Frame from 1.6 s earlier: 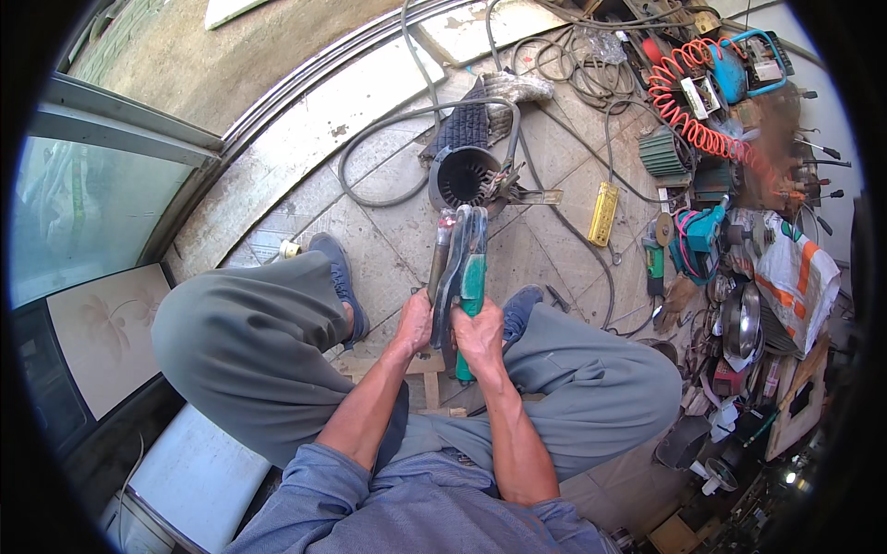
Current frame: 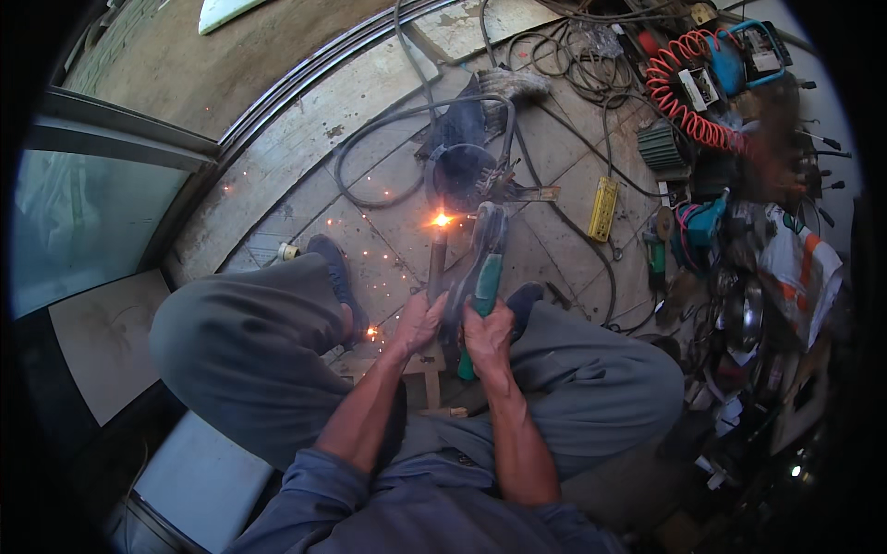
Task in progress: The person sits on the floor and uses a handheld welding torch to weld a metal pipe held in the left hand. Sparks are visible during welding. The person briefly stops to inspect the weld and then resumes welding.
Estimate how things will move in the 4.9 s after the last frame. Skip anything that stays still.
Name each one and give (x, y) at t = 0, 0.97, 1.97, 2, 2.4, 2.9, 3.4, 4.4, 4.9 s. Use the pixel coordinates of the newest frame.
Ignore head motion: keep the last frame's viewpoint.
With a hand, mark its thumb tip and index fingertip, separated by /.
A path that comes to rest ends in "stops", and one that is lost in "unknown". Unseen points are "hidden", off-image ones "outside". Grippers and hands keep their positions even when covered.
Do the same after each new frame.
green welding electrode holder: (482, 284) (467, 283) (487, 284) (488, 283) (484, 282) (483, 282) (491, 282) (477, 281) (722, 262)
left hand: (449, 296)/(452, 301) (447, 300)/(445, 304) (448, 291)/(451, 307) (447, 291)/(451, 306) (450, 293)/(450, 313) (448, 292)/(449, 306) (449, 292)/(449, 304) (454, 295)/(452, 306) (436, 289)/(431, 297)
right hand: (466, 301)/(466, 306) (450, 304)/(452, 309) (466, 301)/(466, 305) (466, 300)/(466, 305) (463, 298)/(463, 306) (460, 300)/(462, 307) (467, 303)/(468, 303) (458, 302)/(462, 306) (693, 288)/(692, 280)

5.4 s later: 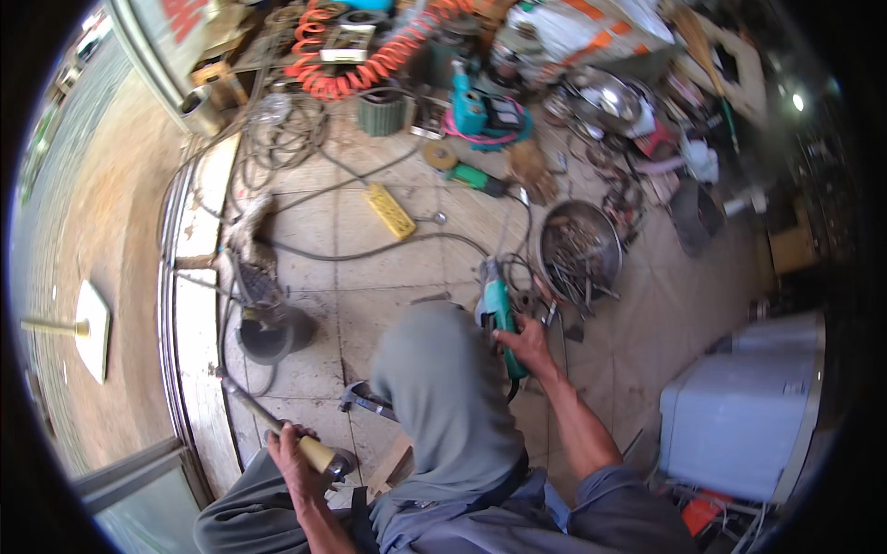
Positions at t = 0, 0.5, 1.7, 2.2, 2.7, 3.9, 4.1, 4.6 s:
metal pipe with cream-colored end: (277, 427) (271, 442) (274, 433) (288, 458) (288, 439) (256, 447) (262, 447) (281, 442)
green welding electrode holder: (499, 316) (588, 403) (569, 436) (569, 436) hidden hidden hidden hidden
chipping hammer with thin black handle: (432, 298) (432, 298) (432, 298) (432, 298) hidden (295, 431) (270, 389) (274, 374)
left hand: (285, 424)/(286, 426) (273, 437)/(275, 440) (293, 439)/(280, 419) (295, 456)/(301, 456) (314, 452)/(312, 446) (279, 465)/(289, 467) (282, 463)/(290, 466) (300, 454)/(312, 461)
right hand: (497, 332)/(502, 325) (576, 402)/(574, 405) (539, 299)/(539, 300) (461, 408)/(467, 403) (456, 345)/(463, 336) (312, 421)/(313, 411) (297, 403)/(303, 392) (301, 397)/(324, 382)

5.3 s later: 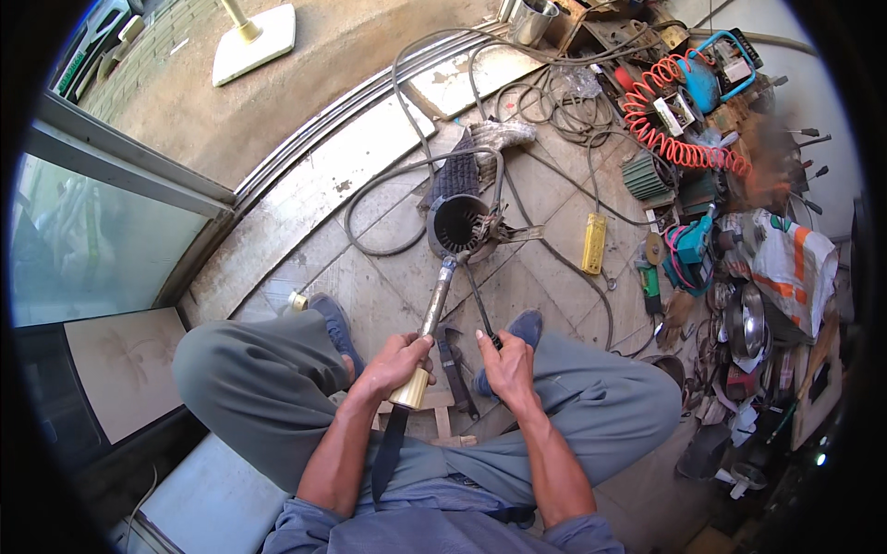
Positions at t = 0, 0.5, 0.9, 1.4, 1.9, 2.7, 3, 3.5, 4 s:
metal pipe with cream-colored end: (430, 325) (406, 297) (398, 289) stops
left hand: (431, 337)/(431, 350) (407, 307)/(385, 319) (391, 324)/(381, 294) (381, 308)/(362, 309) (377, 303)/(361, 309) (376, 307)/(371, 305) stops
right hand: (482, 333)/(494, 349) (482, 326)/(493, 345) (483, 322)/(488, 341) stops

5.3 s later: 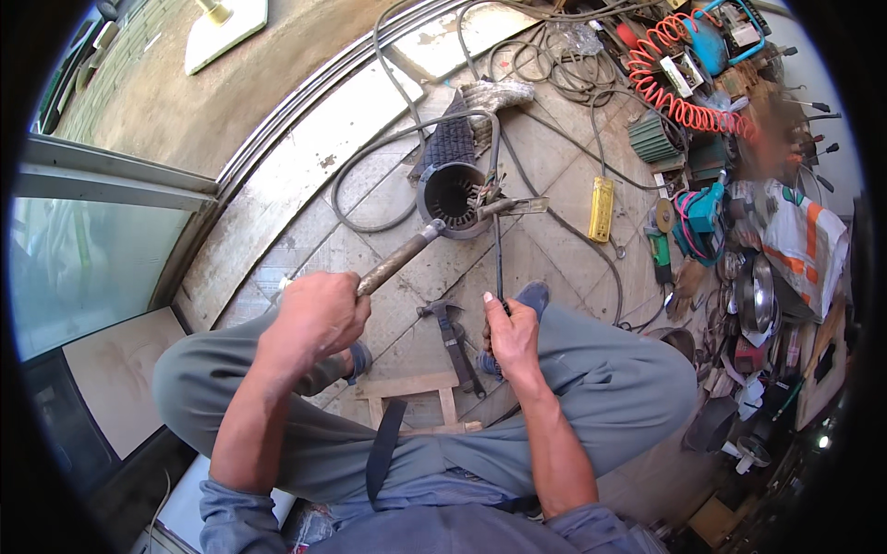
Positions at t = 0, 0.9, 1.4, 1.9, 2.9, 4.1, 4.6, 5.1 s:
chipping hammer with thin black handle: (498, 260) (455, 281) (450, 287) (459, 282) (468, 278) (473, 277) (473, 275) (465, 274)
left hand: (361, 302)/(345, 302) (352, 303)/(340, 301) (355, 303)/(341, 294) (349, 301)/(340, 294) (359, 301)/(345, 301) (344, 291)/(343, 284) (343, 287)/(342, 281) (345, 280)/(343, 275)
right hand: (485, 296)/(492, 321) (466, 311)/(485, 321) (469, 314)/(486, 325) (470, 315)/(488, 327) (476, 317)/(492, 332) (477, 311)/(491, 329) stops

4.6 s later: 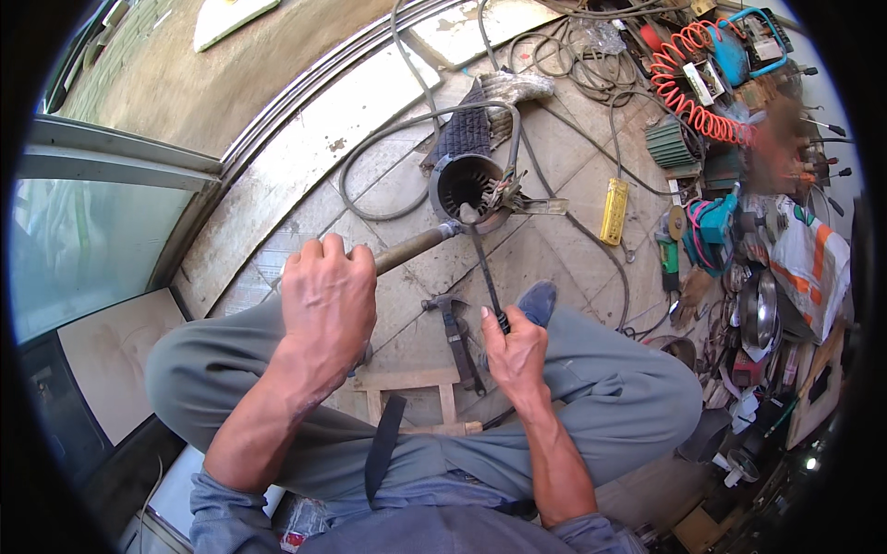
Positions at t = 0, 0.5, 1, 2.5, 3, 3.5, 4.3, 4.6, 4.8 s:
metal pipe with cream-colored end: (384, 262) (384, 258) (385, 259) (392, 281) (424, 292) (427, 297) stops
left hand: (349, 279)/(348, 274) (351, 273)/(350, 267) (350, 275)/(350, 270) (377, 312)/(359, 311) (430, 320)/(418, 342) (435, 316)/(431, 344) (418, 306)/(441, 335) stops

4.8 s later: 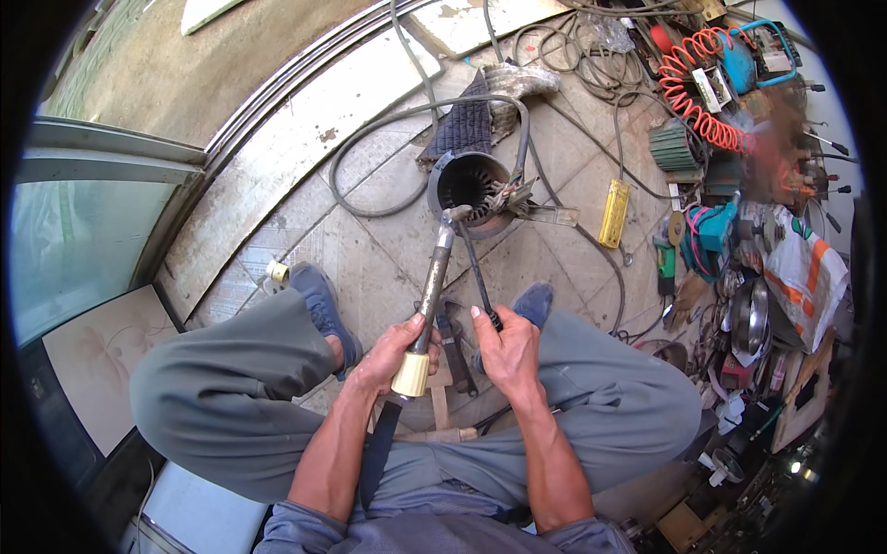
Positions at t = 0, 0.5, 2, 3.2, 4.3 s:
chipping hammer with thin black handle: (475, 271) (479, 268) (492, 273) (499, 273) (489, 273)
left hand: (419, 313)/(436, 341) (421, 313)/(435, 340) (435, 322)/(421, 332) (442, 327)/(417, 333) (433, 323)/(413, 322)

